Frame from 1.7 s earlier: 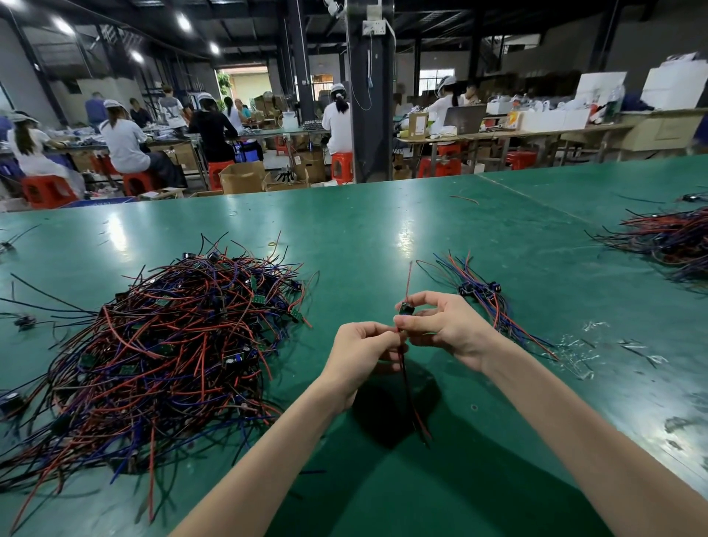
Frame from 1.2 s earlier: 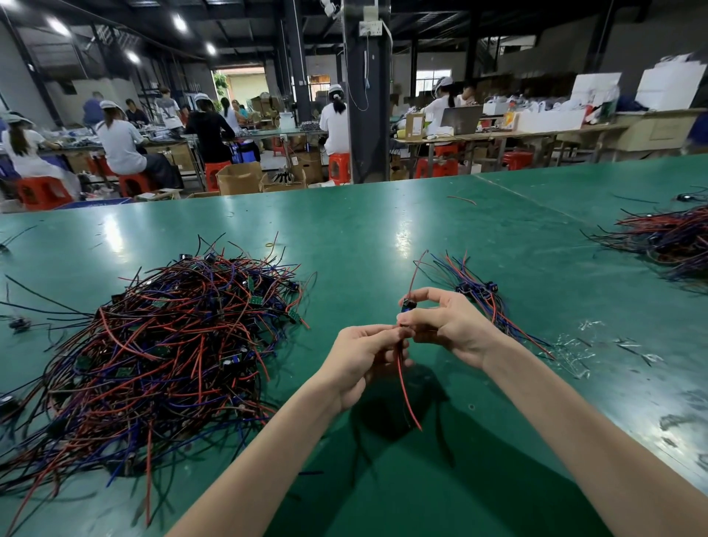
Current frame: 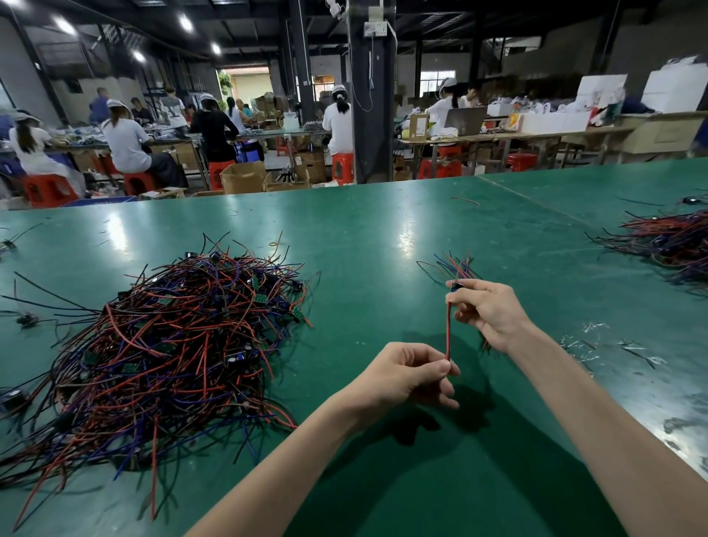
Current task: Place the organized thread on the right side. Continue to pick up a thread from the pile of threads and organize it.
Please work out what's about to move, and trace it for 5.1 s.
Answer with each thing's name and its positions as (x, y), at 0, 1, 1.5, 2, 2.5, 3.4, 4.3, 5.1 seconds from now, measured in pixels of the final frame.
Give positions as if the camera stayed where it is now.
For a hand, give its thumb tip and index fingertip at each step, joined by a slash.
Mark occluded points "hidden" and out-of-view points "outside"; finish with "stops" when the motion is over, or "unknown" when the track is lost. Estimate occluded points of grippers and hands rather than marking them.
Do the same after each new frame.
small circuit module with colored wires: (454, 290) (449, 287) (469, 240) (472, 289) hidden hidden hidden hidden
small circuit module with colored wires: hidden hidden hidden hidden hidden hidden (184, 251) (175, 149)
left hand: (446, 365)/(453, 375) (449, 377)/(457, 388) (444, 366)/(449, 377) (445, 374)/(454, 390) (231, 233)/(235, 223) (179, 268)/(178, 263) (187, 241)/(182, 245) (158, 142)/(161, 122)
right hand: (445, 299)/(445, 285) (442, 296)/(452, 281) (464, 251)/(467, 237) (487, 294)/(490, 280) (432, 335)/(416, 327) (430, 341)/(415, 336) stops

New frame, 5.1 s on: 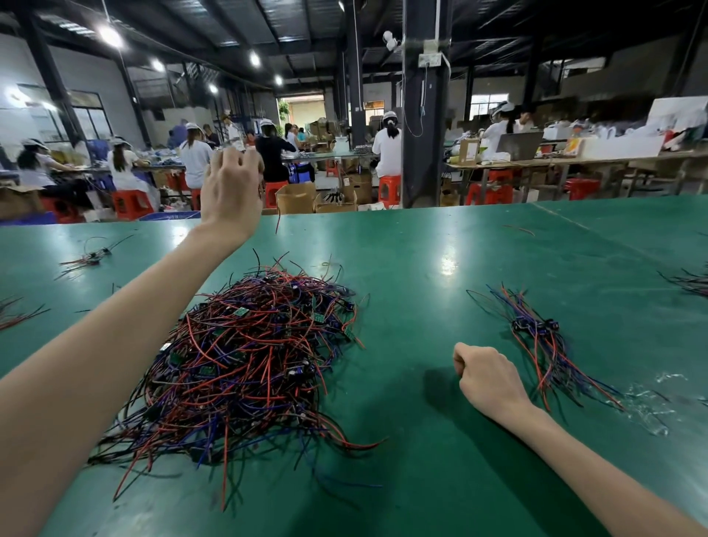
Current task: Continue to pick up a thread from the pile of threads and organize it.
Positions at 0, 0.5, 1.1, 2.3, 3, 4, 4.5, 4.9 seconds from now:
small circuit module with colored wires: (259, 183) (404, 335) (446, 366) (438, 375) (440, 381) (446, 388) (445, 399) (446, 400)
left hand: (247, 177)/(251, 161) (415, 296)/(416, 310) (447, 377)/(451, 369) (433, 361)/(436, 359) (407, 329)/(405, 337) (378, 313)/(373, 324) (377, 328)/(380, 324) (367, 327)/(374, 324)
right hand: (478, 375)/(464, 372) (450, 346)/(441, 352) (445, 349)/(444, 355) (430, 359)/(425, 371) (428, 371)/(432, 383) (433, 378)/(436, 393) (432, 388)/(433, 404) (433, 390)/(432, 405)

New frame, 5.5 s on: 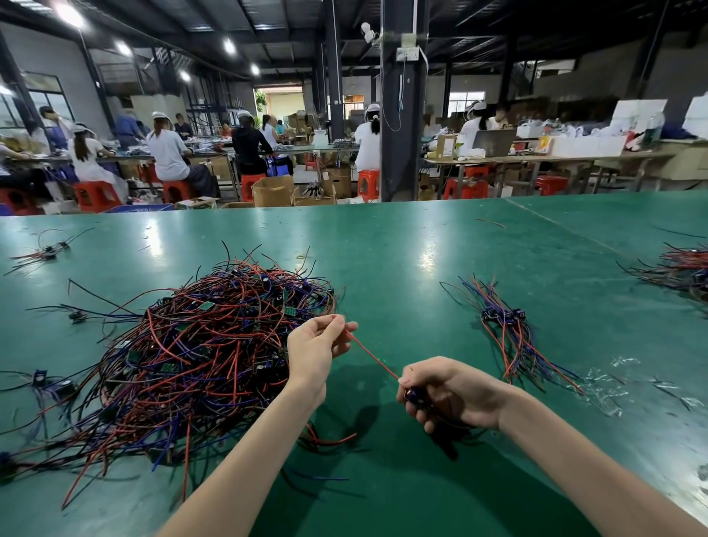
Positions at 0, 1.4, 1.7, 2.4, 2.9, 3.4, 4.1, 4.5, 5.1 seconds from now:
small circuit module with colored wires: (415, 395) (425, 339) (413, 374) (417, 346) (426, 337) (467, 312) (467, 303) (473, 302) (477, 311)
left hand: (340, 319)/(345, 320) (400, 337)/(361, 334) (362, 322)/(351, 308) (422, 364)/(426, 370) (423, 368)/(431, 369) (440, 383)/(450, 384) (428, 402)/(431, 416) (449, 400)/(449, 411) (463, 405)/(453, 412)
right hand: (399, 388)/(401, 403) (422, 325)/(414, 332) (399, 364)/(396, 373) (415, 332)/(413, 338) (413, 351)/(411, 339) (450, 322)/(451, 312) (451, 314)/(451, 304) (457, 313)/(457, 303) (462, 326)/(456, 312)

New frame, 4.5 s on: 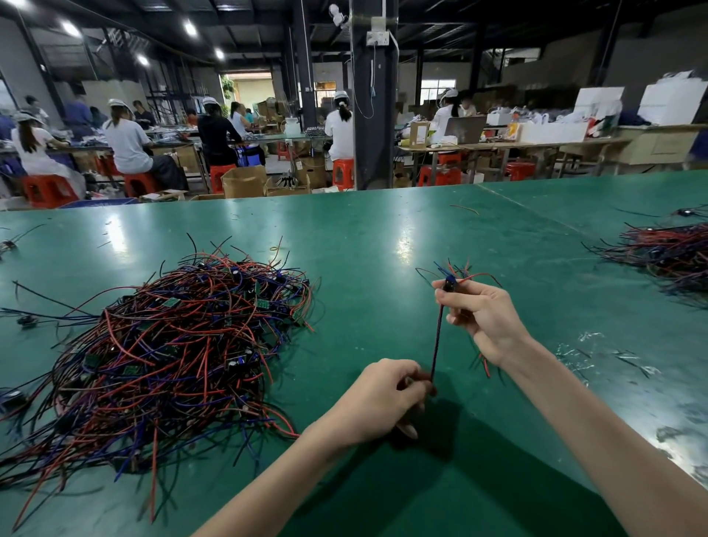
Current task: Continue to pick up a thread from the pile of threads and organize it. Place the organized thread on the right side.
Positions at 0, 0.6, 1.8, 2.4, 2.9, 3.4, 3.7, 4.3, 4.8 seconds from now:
small circuit module with colored wires: (448, 286) (452, 295) (446, 297) (471, 290) hidden hidden hidden hidden hidden
small circuit module with colored wires: hidden hidden hidden hidden hidden hidden hidden (150, 206) (345, 302)
left hand: (427, 384)/(428, 395) (441, 389)/(431, 396) (443, 397)/(436, 408) (442, 387)/(446, 395) (441, 388)/(446, 397) (254, 265)/(263, 257) (165, 298)/(160, 308) (131, 164)/(139, 184) (326, 277)/(355, 290)
right hand: (432, 298)/(432, 287) (438, 310)/(432, 297) (444, 291)/(428, 289) (461, 283)/(473, 284) (455, 295)/(472, 287) (410, 333)/(399, 331) (413, 336)/(399, 333) (406, 333)/(396, 333) (396, 322)/(394, 330)

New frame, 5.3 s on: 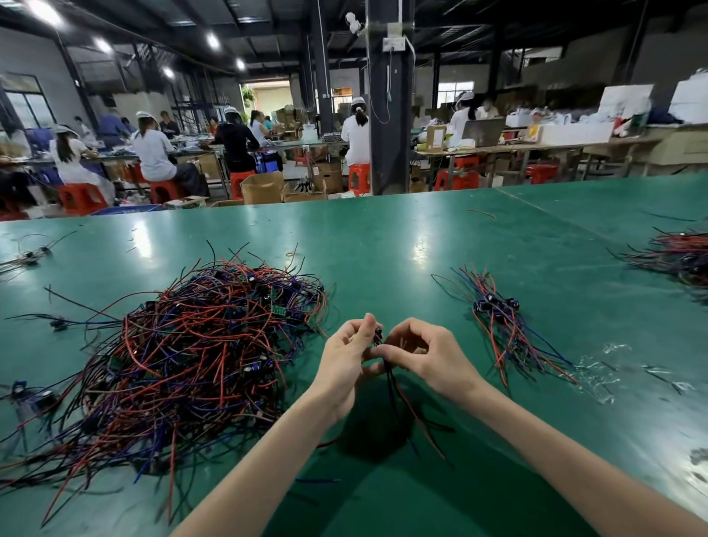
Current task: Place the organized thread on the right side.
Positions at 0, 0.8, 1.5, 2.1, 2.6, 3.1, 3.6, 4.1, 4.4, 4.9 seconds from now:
small circuit module with colored wires: (376, 339) (387, 339) (405, 362) (405, 367) (404, 371) (407, 375) (411, 386) stops
left hand: (373, 315)/(381, 331) (388, 338)/(386, 334) (401, 356)/(416, 360) (402, 357)/(417, 368) (406, 353)/(420, 368) (410, 363)/(419, 372) (416, 374)/(419, 378) (413, 370)/(414, 375) (420, 378)/(421, 384) (418, 376)/(419, 382)
right hand: (375, 351)/(386, 349) (404, 337)/(401, 328) (407, 341)/(396, 332) (395, 347)/(401, 348) (398, 354)/(398, 354) (399, 348)/(393, 355) (399, 337)/(395, 348) (398, 334)/(402, 333) (414, 320)/(418, 324) (437, 309)/(437, 307)

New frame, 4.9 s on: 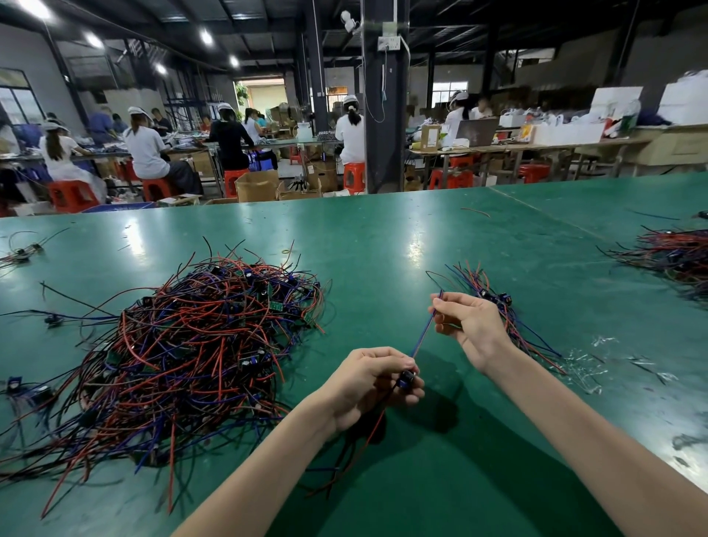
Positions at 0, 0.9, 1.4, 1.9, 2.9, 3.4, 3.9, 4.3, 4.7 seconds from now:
small circuit module with colored wires: (405, 380) (397, 385) (402, 394) (400, 382) (398, 387) (383, 351) (372, 338) stops
left hand: (414, 367)/(414, 373) (408, 371)/(411, 379) (415, 383)/(428, 388) (418, 370)/(417, 379) (409, 376)/(409, 382) (389, 336)/(389, 342) (370, 323)/(372, 327) (379, 333)/(386, 332) (377, 337)/(380, 336)
right hand: (432, 304)/(432, 301) (440, 295)/(442, 302) (435, 308)/(439, 313) (427, 305)/(427, 314) (435, 301)/(435, 305) (409, 306)/(399, 319) (367, 355)/(363, 360) (373, 352)/(368, 357) (374, 355)/(367, 360)

